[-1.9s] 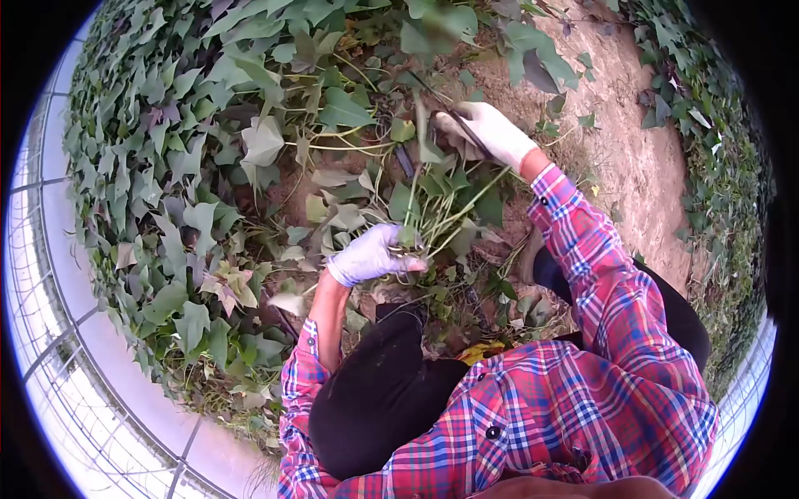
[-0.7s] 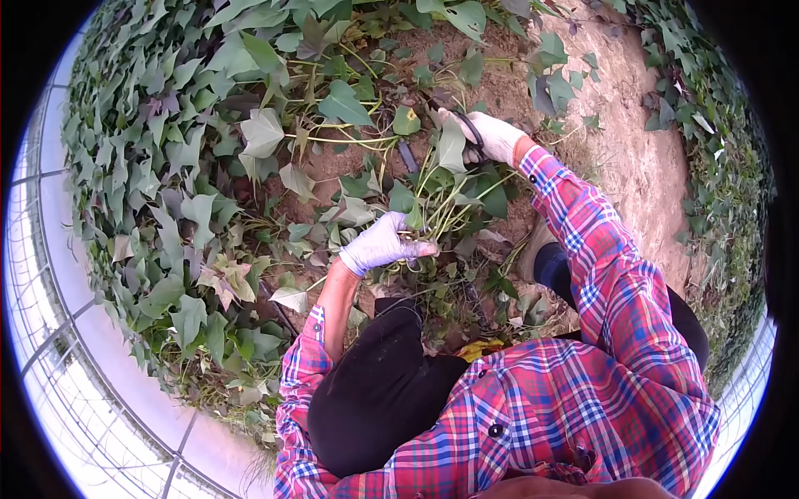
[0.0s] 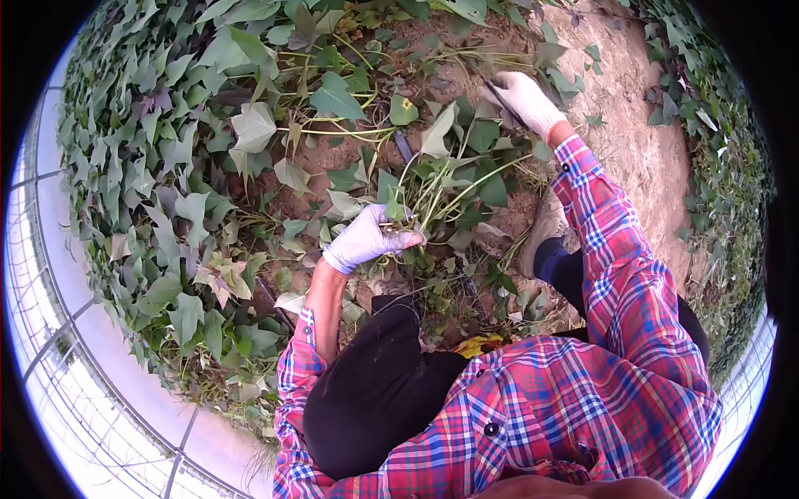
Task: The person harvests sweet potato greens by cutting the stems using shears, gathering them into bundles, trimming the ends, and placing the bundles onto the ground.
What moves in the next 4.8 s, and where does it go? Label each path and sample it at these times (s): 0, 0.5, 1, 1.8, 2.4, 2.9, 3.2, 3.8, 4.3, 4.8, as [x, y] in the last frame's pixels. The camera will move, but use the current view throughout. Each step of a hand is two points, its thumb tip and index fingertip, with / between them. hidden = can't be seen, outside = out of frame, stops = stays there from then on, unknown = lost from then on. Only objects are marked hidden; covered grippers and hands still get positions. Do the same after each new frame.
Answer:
black metal shears: [493, 90] [449, 60] [433, 117] [393, 158] [443, 92] [417, 89] [400, 103] [379, 112] [379, 116] [352, 125]
bundle of sweet potato greens: [434, 195] [430, 182] [414, 189] [247, 300] [337, 190] [324, 161] [325, 167] [323, 165] [327, 190] [338, 203]
left hand: [419, 241]/[419, 230] [409, 227]/[408, 202] [392, 195]/[384, 157] [192, 348]/[178, 333] [325, 145]/[306, 139] [323, 97]/[304, 86] [321, 107]/[302, 103] [324, 107]/[307, 106] [321, 151]/[321, 142] [341, 170]/[331, 144]
right hand: [477, 90]/[486, 99] [452, 64]/[451, 46] [440, 140]/[425, 113] [384, 163]/[388, 167] [439, 97]/[436, 103] [413, 82]/[399, 99] [411, 90]/[391, 118] [378, 91]/[364, 118] [367, 118]/[364, 131] [342, 140]/[342, 126]

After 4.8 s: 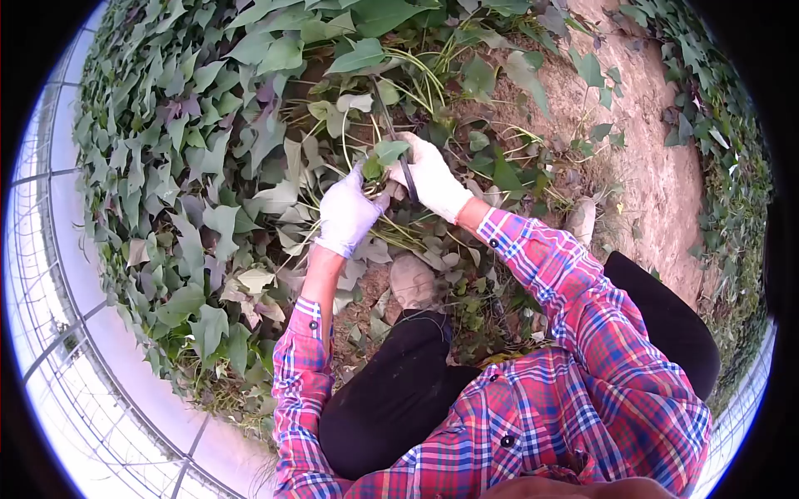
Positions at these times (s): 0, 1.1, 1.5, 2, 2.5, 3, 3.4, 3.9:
black metal shears: [397, 147] [418, 129] [417, 131] [421, 126] [421, 127] [456, 99] [422, 101] [425, 106]
bundle of sweet potato greens: [381, 225] [366, 175] [368, 177] [370, 185] [361, 189] [346, 193] [364, 169] [362, 167]
left hand: [386, 192]/[375, 166] [364, 114]/[346, 108] [366, 115]/[345, 112] [372, 123]/[353, 118] [343, 130]/[322, 131] [328, 131]/[303, 129] [365, 104]/[348, 94] [366, 99]/[345, 92]
right hand: [388, 163]/[386, 148] [417, 108]/[404, 146] [414, 112]/[406, 150] [404, 128]/[410, 153] [408, 124]/[416, 149] [455, 77]/[443, 112] [420, 80]/[422, 122] [420, 84]/[423, 124]

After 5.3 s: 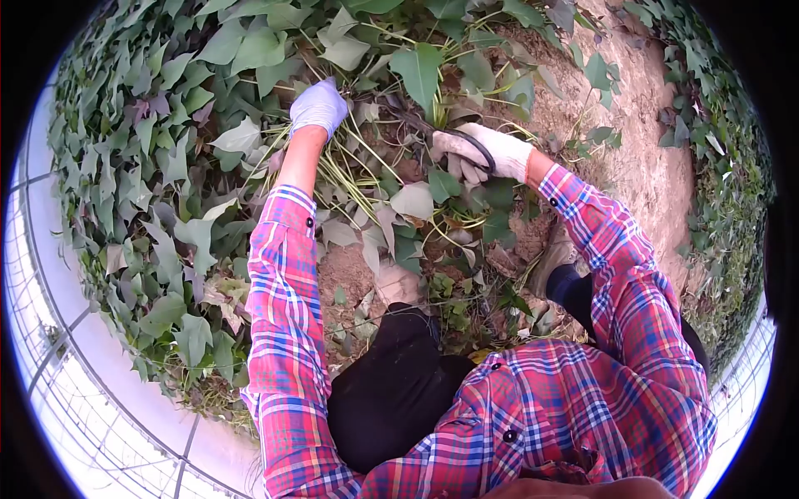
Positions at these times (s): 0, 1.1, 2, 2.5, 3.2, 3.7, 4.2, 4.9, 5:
black metal shears: [437, 128] [440, 127] [456, 136] [445, 178] [413, 63] [442, 183] [474, 178] stops
bundle of sweet potato greens: [347, 172] [342, 190] [345, 200] [315, 240] [317, 235] [314, 235] [323, 227] [343, 266] [372, 324]
leafy sweet potato sprig: hidden [437, 75] [437, 75] [437, 75] [437, 75] [437, 75] [450, 56] [544, 85] [662, 112]
left hand: [340, 97]/[332, 84] [337, 124]/[323, 115] [335, 138]/[315, 132] [284, 203]/[284, 184] [292, 202]/[291, 183] [279, 201]/[277, 183] [287, 196]/[286, 179] [305, 232]/[296, 183] [352, 309]/[330, 204]
right hand: [439, 134]/[440, 158] [432, 153]/[468, 140] [449, 149]/[469, 146] [454, 194]/[453, 166] [433, 76]/[424, 50] [492, 180]/[474, 161] [420, 90]/[412, 81] [653, 43]/[630, 18] unknown

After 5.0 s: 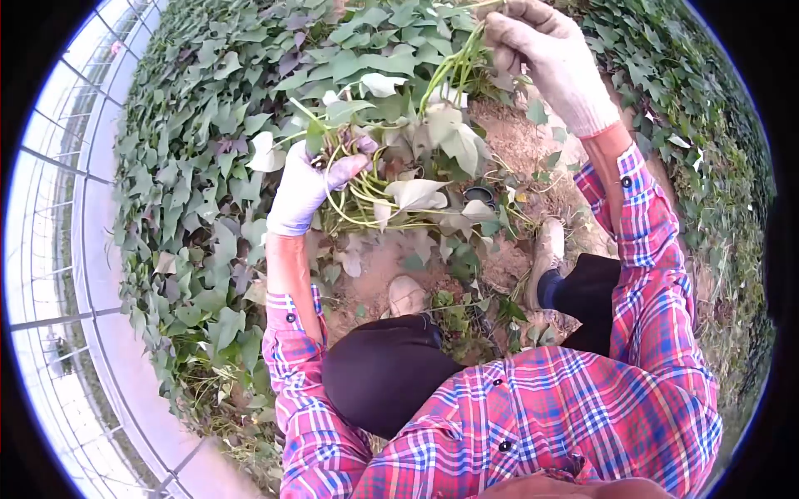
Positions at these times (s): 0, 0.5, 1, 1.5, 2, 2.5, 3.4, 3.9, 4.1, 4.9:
bundle of sweet potato greens: [372, 190] [615, 265] [628, 241] [576, 182] [547, 205] [553, 239] [605, 230] [664, 228] [644, 262] [621, 290]
left hand: [364, 159]/[361, 138] [671, 229]/[662, 170] [663, 201]/[655, 157] [589, 91]/[563, 71] [562, 36]/[552, 42] [560, 57]/[548, 47] [667, 210]/[616, 85] [526, 240]/[540, 193] [523, 229]/[532, 185] [552, 228]/[562, 194]
right hand: [488, 33]/[478, 27] [714, 154]/[697, 105] [709, 165]/[704, 139] [712, 172]/[692, 133] [641, 308]/[608, 129] [597, 326]/[597, 222] [611, 300]/[619, 197] [659, 235]/[661, 215] [632, 271]/[629, 261] [601, 296]/[599, 290]

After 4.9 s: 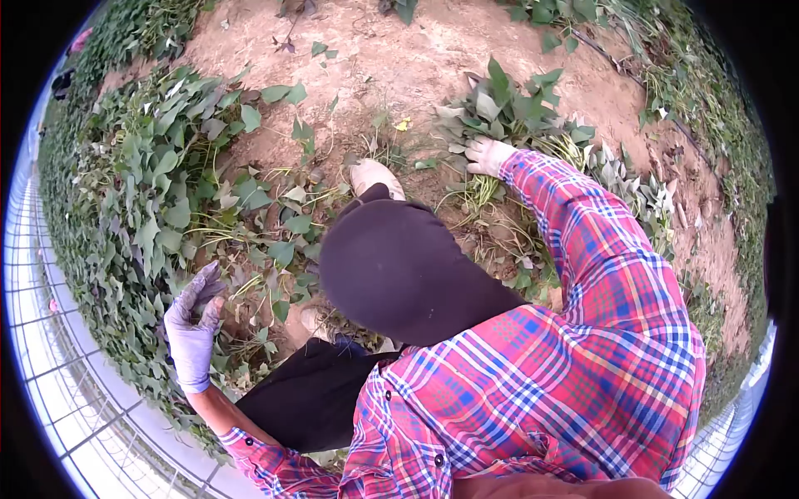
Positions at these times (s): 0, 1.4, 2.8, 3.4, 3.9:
black metal shears: hidden hidden [274, 197] [215, 229] [221, 231]
bundle of sweet potato greens: [497, 143] [383, 148] [383, 148] [383, 148] hidden
left hand: [221, 299]/[208, 266] [228, 237]/[223, 229] [219, 239]/[222, 234] [253, 236]/[257, 233] [256, 236]/[260, 234]
right hand: [480, 169]/[474, 165] [279, 235]/[269, 233] [275, 195]/[275, 190] [219, 237]/[222, 215] [219, 227]/[217, 218]

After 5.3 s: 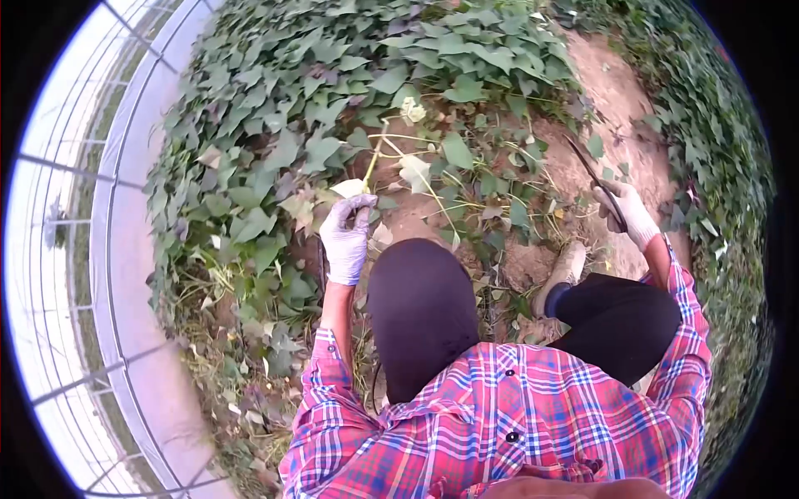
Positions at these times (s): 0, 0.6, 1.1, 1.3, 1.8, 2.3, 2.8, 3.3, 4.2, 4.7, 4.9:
black metal shears: [597, 181] [597, 211] [579, 199] [553, 179] [497, 111] [396, 60] [449, 117] [415, 158] [392, 239] [398, 216] [396, 215]
thin sweet potato vine cutting: [390, 152] [357, 296] [333, 224] [387, 142] [399, 51] [238, 117] [335, 218] [370, 177] [335, 224] [358, 231] [359, 228]
left hand: [367, 211]/[370, 203] [362, 328]/[345, 282] [335, 259]/[335, 245] [373, 165]/[378, 154] [383, 47]/[382, 50] [224, 132]/[226, 143] [359, 248]/[344, 249] [375, 182]/[364, 178] [340, 232]/[337, 228] [361, 240]/[351, 232] [365, 237]/[359, 229]
right hand: [596, 191]/[593, 188] [602, 217]/[594, 221] [582, 207]/[577, 224] [557, 184]/[551, 198] [495, 111]/[501, 128] [400, 58]/[402, 72] [443, 123]/[454, 132] [412, 162]/[422, 171] [390, 237]/[392, 237] [382, 207]/[399, 229] [379, 207]/[399, 228]

